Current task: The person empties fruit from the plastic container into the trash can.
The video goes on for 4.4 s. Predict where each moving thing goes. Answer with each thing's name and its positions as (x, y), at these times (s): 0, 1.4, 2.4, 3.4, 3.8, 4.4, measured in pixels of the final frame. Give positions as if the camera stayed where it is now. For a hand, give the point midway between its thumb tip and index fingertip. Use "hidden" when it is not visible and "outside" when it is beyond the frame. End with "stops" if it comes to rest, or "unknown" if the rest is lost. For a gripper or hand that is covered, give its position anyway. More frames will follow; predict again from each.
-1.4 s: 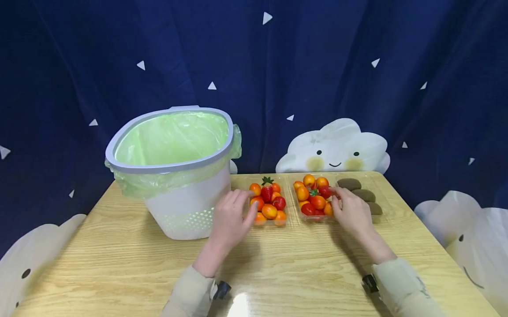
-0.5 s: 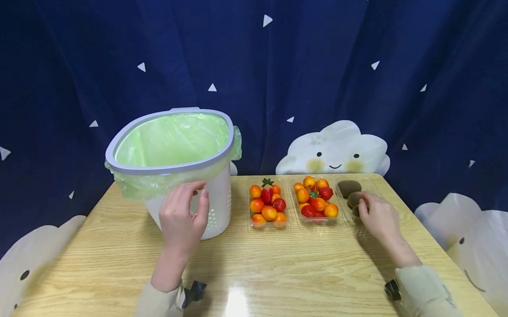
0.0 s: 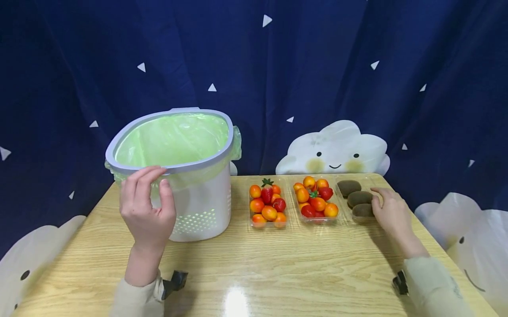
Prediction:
clear plastic container: (359, 200) (359, 200) (360, 199) (351, 181) (338, 172) (310, 156)
three brown kiwis: (359, 198) (359, 198) (360, 198) (351, 180) (339, 172) (313, 157)
left hand: (165, 175) (125, 139) (120, 143) stops
right hand: (376, 193) (383, 193) (383, 190) (374, 168) (361, 157) (333, 140)

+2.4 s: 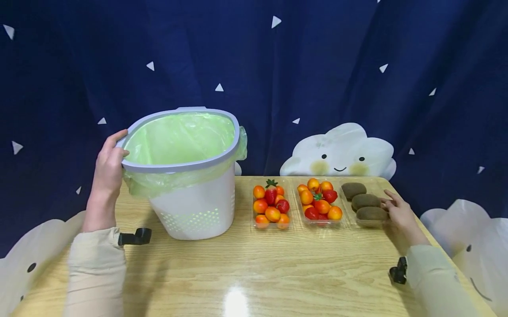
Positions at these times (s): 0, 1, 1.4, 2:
clear plastic container: (364, 203) (356, 184) (343, 175) (316, 158)
three brown kiwis: (364, 202) (356, 183) (344, 175) (318, 159)
right hand: (388, 195) (380, 171) (367, 161) (339, 142)

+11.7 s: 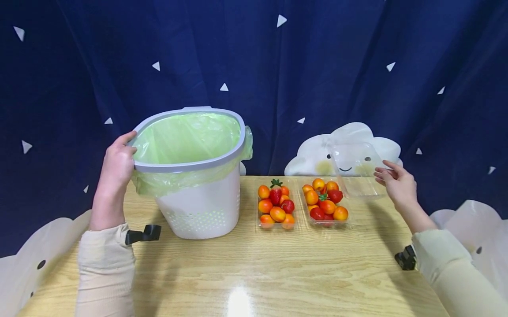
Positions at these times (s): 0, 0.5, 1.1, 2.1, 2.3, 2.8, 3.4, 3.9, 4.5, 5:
clear plastic container: (359, 170) (367, 181) (372, 199) (372, 206) stops
right hand: (386, 168) (392, 177) (398, 185) (400, 198) (400, 198) (402, 195) (380, 185) (362, 185) (347, 192) (345, 193)

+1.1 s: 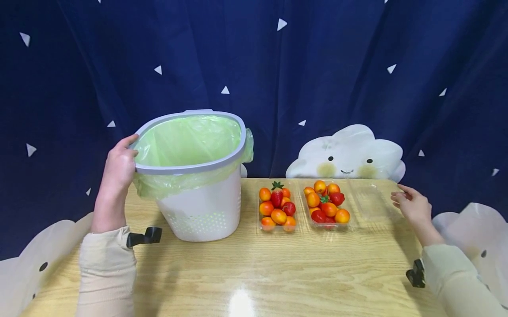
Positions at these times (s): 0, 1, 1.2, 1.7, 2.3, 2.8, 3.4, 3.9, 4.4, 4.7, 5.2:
right hand: (401, 187) (402, 200) (402, 200) (405, 197) (382, 187) (363, 187) (349, 194) (346, 196) (346, 196) (345, 196) (348, 191)

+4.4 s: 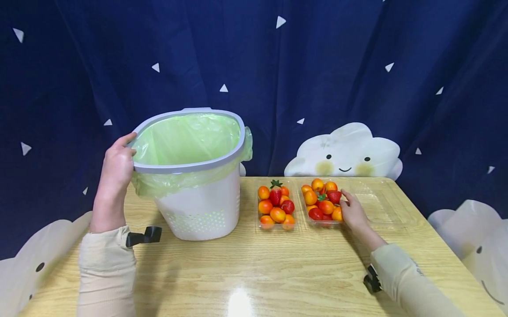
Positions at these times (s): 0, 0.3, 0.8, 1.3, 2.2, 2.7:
clear plastic container: (323, 203) (322, 204) (323, 199) (325, 190) (315, 163) (303, 148)
pile of orange and red fruit: (323, 201) (321, 201) (323, 196) (325, 187) (316, 162) (304, 147)
right hand: (344, 194) (344, 194) (346, 190) (348, 179) (339, 151) (327, 133)

